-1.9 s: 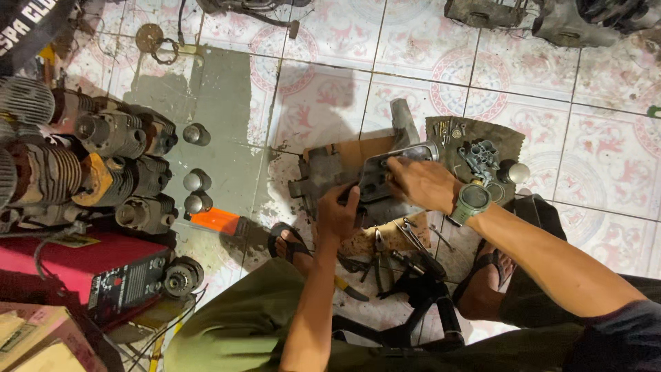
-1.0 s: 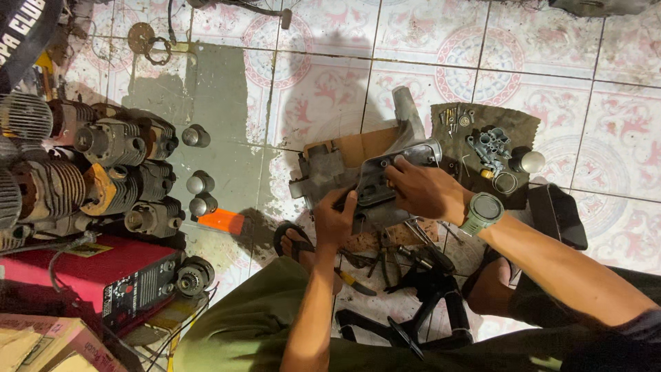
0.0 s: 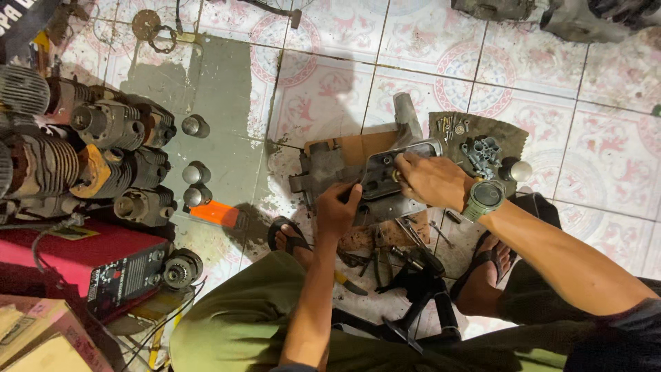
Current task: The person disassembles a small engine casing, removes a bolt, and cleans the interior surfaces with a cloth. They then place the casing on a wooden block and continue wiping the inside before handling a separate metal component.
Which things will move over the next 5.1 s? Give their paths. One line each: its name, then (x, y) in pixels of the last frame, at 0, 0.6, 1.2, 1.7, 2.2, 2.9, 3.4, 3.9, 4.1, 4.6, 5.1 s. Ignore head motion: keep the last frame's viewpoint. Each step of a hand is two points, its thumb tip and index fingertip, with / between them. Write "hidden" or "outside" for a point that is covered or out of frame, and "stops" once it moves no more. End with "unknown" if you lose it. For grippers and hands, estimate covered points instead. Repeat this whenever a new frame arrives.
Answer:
yellow-handled screwdriver: (397, 176) (392, 177) (388, 178) hidden hidden hidden hidden (393, 177) (395, 179) (465, 171) (447, 174)
right hand: (404, 187)/(405, 172) (402, 192)/(392, 179) (401, 192)/(394, 175) (407, 187)/(405, 181) (402, 188)/(410, 186) (398, 190)/(410, 186) (399, 189)/(410, 184) (404, 188)/(414, 186) (400, 202)/(410, 197) (457, 175)/(463, 157) (441, 178)/(447, 159)

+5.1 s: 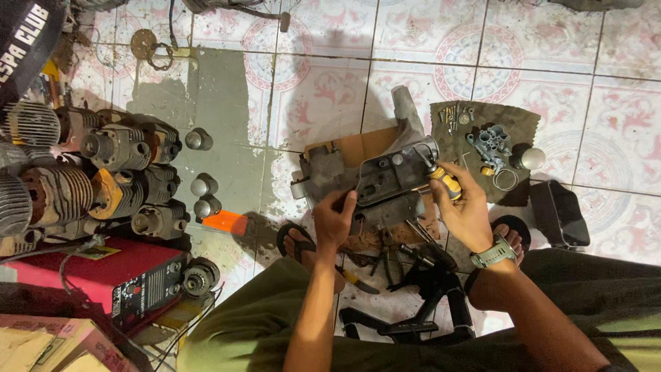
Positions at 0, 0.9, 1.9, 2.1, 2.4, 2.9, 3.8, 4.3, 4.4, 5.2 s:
yellow-handled screwdriver: (442, 178) (466, 192) hidden hidden hidden hidden hidden hidden hidden hidden
left hand: (352, 193)/(353, 192) (355, 192)/(352, 195) (445, 260)/(448, 251) (442, 278)/(441, 264) (434, 275)/(426, 261) (437, 275)/(421, 258) (477, 240)/(494, 236) (438, 236)/(431, 236) (458, 243)/(443, 234) (477, 205)/(468, 183)
right hand: (437, 182)/(441, 162) (462, 191)/(468, 178) (447, 227)/(455, 224) (444, 228)/(448, 225) (440, 233)/(441, 225) (428, 235)/(432, 224) (474, 227)/(460, 227) (455, 223)/(452, 220) (457, 219)/(455, 216) (492, 153)/(518, 131)

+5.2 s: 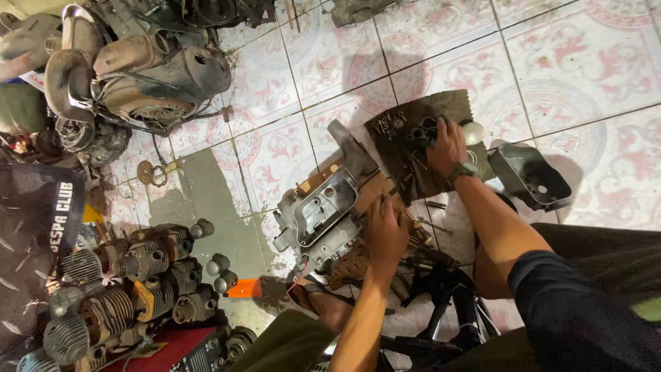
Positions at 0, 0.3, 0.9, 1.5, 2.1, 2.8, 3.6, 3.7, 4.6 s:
grey metal carburetor body: (427, 132) (420, 127) (423, 131) (383, 271) outside outside outside outside outside
left hand: (402, 211)/(388, 194) (390, 217)/(383, 200) (396, 210)/(388, 195) (397, 291)/(362, 248) (366, 341)/(332, 282) (354, 352)/(313, 300) outside/(321, 310) outside/(327, 304) (379, 353)/(341, 308)
right hand: (429, 147)/(439, 119) (427, 143)/(431, 115) (425, 143)/(434, 110) (407, 249)/(406, 207) (374, 331)/(344, 295) (358, 329)/(358, 300) (368, 307)/(367, 300) (372, 301)/(371, 297) (377, 311)/(376, 307)

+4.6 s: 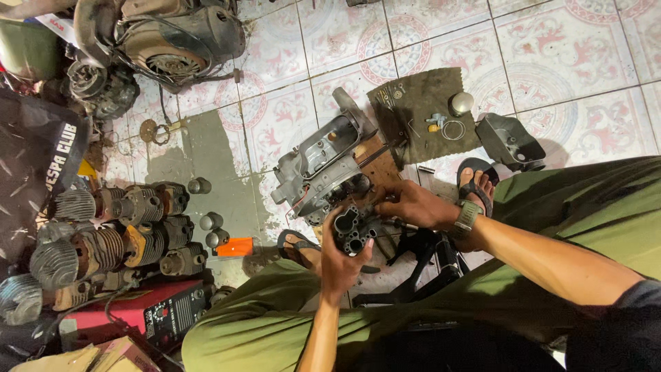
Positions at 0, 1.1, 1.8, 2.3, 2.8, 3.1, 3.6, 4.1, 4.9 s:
grey metal carburetor body: (353, 229) (350, 235) (357, 200) (351, 201) (343, 171) (336, 137) (334, 129) (332, 129) (330, 196)
left hand: (371, 243)/(339, 210) (369, 247)/(333, 213) (375, 209)/(340, 175) (370, 213)/(337, 178) (359, 180)/(322, 152) (354, 141)/(316, 121) (351, 132)/(318, 115) (350, 133)/(316, 117) (352, 206)/(311, 176)
right hand: (372, 208)/(370, 211) (375, 215)/(372, 218) (426, 131)/(422, 126) (427, 122)/(425, 120) (415, 105)/(417, 101) (399, 97)/(394, 89) (389, 93)/(383, 89) (391, 89)/(389, 84) (361, 124)/(354, 103)

